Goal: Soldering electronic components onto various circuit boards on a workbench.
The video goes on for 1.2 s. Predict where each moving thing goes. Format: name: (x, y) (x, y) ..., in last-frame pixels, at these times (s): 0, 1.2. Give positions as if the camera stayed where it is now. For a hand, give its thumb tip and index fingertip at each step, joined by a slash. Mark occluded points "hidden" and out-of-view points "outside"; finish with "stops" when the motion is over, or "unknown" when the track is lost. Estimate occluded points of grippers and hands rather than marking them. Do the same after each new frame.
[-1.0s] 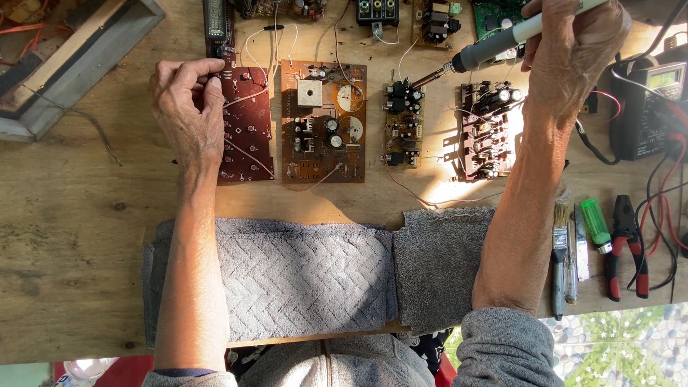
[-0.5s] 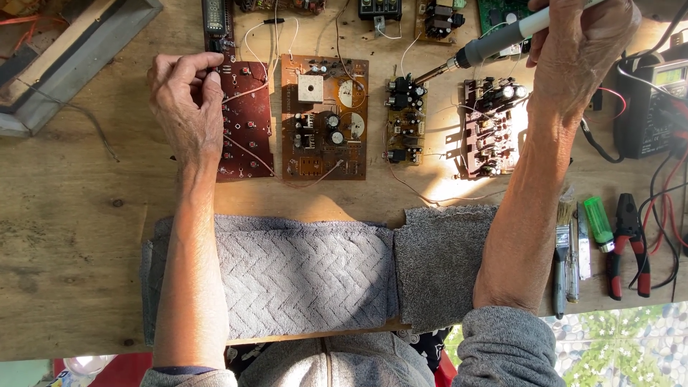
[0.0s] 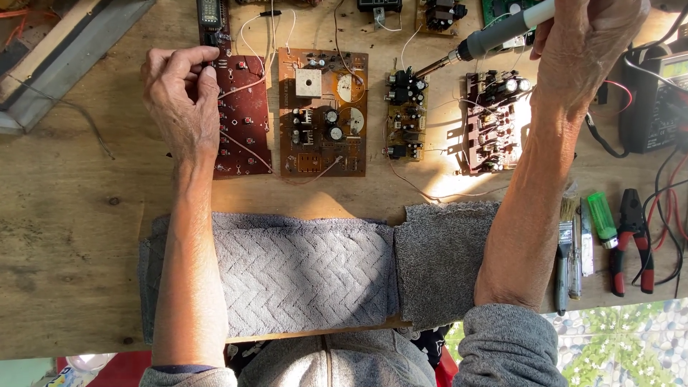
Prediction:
right hand: outside/(553, 26) (568, 19)/(544, 37)

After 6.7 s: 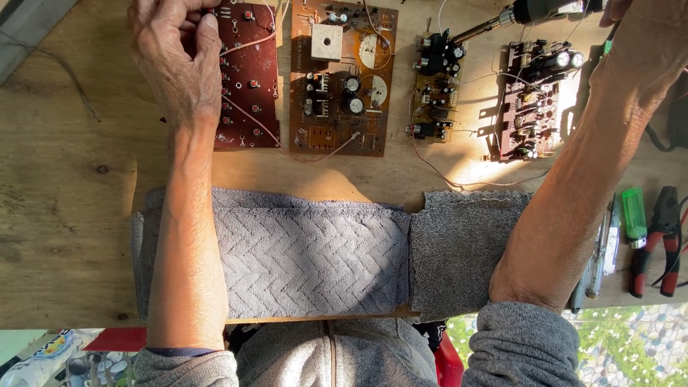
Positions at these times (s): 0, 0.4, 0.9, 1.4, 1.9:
soldering iron with gray grip: (548, 3) (545, 2) outside outside outside
right hand: (645, 71)/(612, 28) outside/(613, 9) outside/(626, 4) outside outside

